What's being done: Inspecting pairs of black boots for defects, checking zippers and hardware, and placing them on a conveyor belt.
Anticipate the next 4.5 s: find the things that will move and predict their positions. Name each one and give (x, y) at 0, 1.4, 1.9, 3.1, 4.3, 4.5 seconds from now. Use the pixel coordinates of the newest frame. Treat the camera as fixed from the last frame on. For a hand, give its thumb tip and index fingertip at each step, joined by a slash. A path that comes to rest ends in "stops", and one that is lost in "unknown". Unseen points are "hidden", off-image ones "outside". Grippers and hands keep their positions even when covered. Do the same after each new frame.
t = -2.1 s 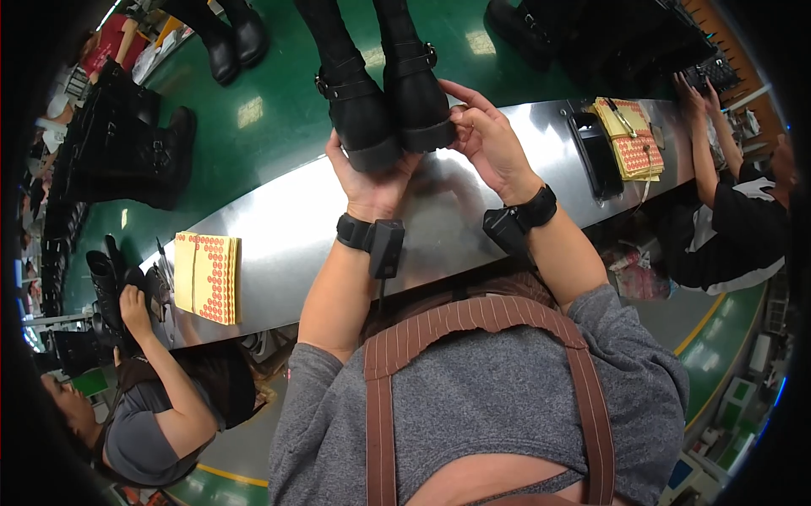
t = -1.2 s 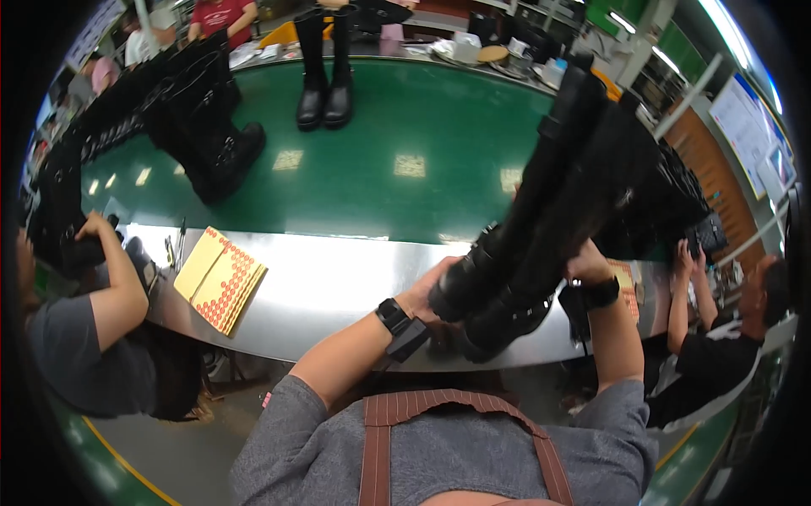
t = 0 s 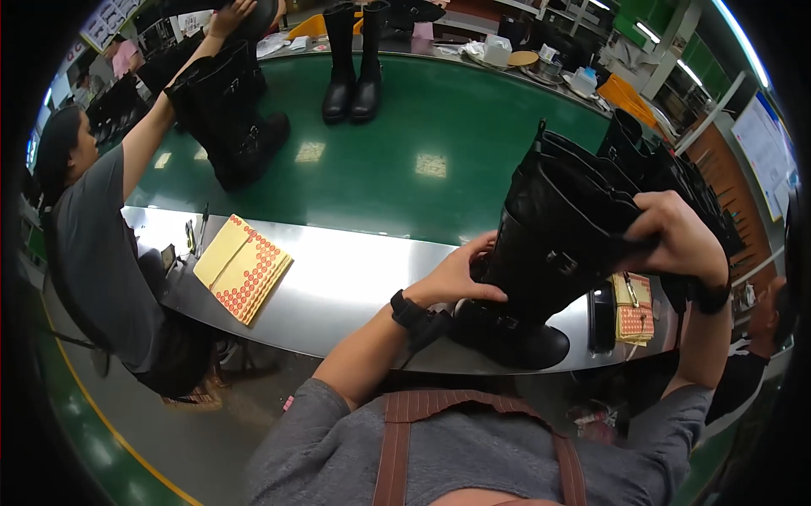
pair of tall black buckled boots: (547, 247) (587, 163) stops
left hand: (499, 290)/(501, 231) (429, 224)/(439, 226) (429, 219)/(436, 220) (434, 224)/(441, 224) (439, 237)/(446, 237) (437, 237)/(444, 237)
right hand: (624, 267)/(623, 239) (467, 182)/(468, 172) (498, 250)/(484, 257) (476, 254)/(467, 257) (463, 133)/(461, 110) (468, 143)/(461, 128)

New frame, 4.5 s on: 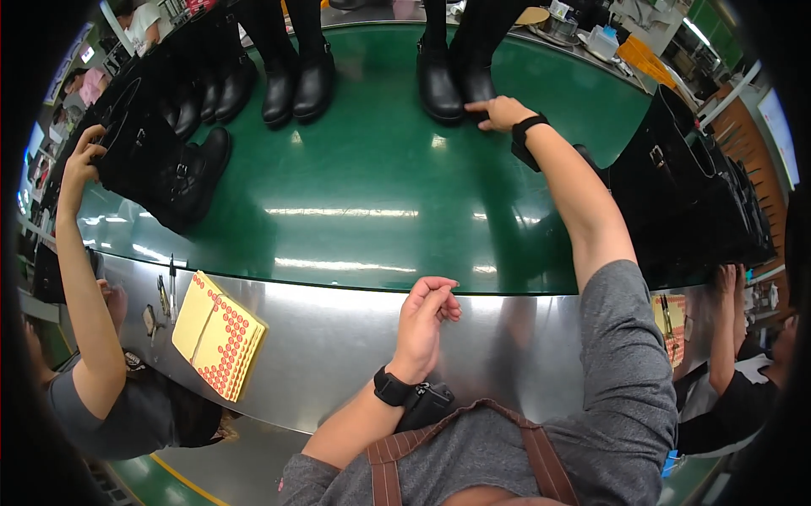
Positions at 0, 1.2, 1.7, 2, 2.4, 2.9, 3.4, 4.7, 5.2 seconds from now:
left hand: (440, 288)/(448, 285) (447, 287)/(454, 285) (439, 266)/(446, 264) (435, 259)/(442, 255) (424, 255)/(435, 254) (426, 255)/(438, 249) (378, 460)/(378, 470) (339, 490)/(339, 486) (346, 479)/(345, 473)
right hand: (474, 131)/(464, 110) (418, 194)/(430, 196) (568, 307)/(540, 318) (555, 279)/(539, 293) (525, 285)/(516, 290) (530, 282)/(522, 287) (524, 286)/(511, 289) (520, 293)/(509, 295) (522, 295)/(511, 297)

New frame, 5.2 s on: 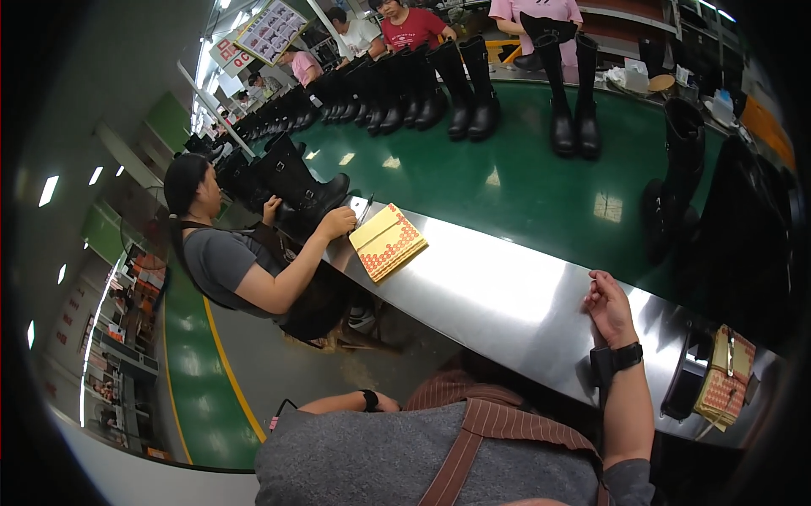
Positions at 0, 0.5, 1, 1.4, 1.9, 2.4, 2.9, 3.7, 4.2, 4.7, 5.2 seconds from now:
left hand: (395, 421)/(397, 421) (428, 378)/(428, 376) (474, 349)/(456, 330) (472, 347)/(456, 331) (494, 156)/(486, 155) (434, 98)/(431, 106) (360, 80)/(358, 82) (360, 78)/(354, 80) (354, 79)/(349, 82) (354, 76)/(351, 80) (352, 80)/(341, 76)
right hand: (600, 273)/(592, 274) (599, 273)/(591, 273) (595, 267)/(586, 266) (595, 268)/(587, 268) (627, 283)/(618, 279) (580, 259)/(576, 261) (539, 249)/(547, 252) (571, 315)/(579, 307) (558, 301)/(568, 294) stops

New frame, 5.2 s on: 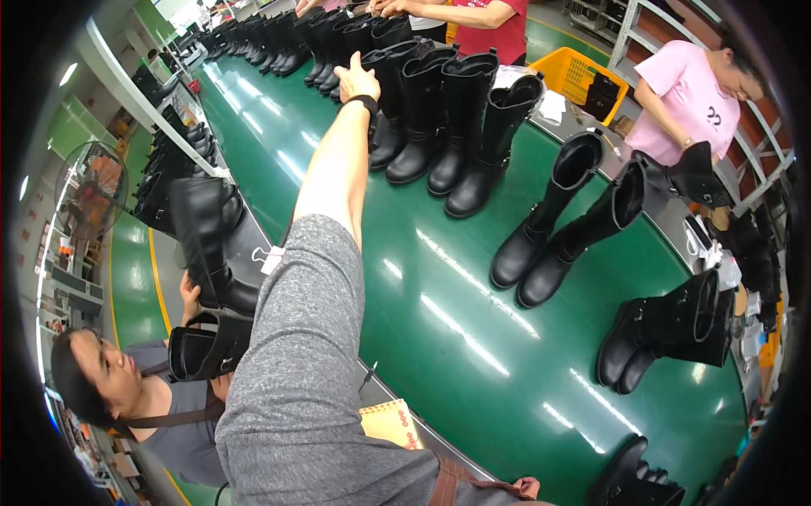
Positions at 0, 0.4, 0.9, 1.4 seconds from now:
left hand: (371, 71)/(354, 55) (379, 66)/(366, 62) stops

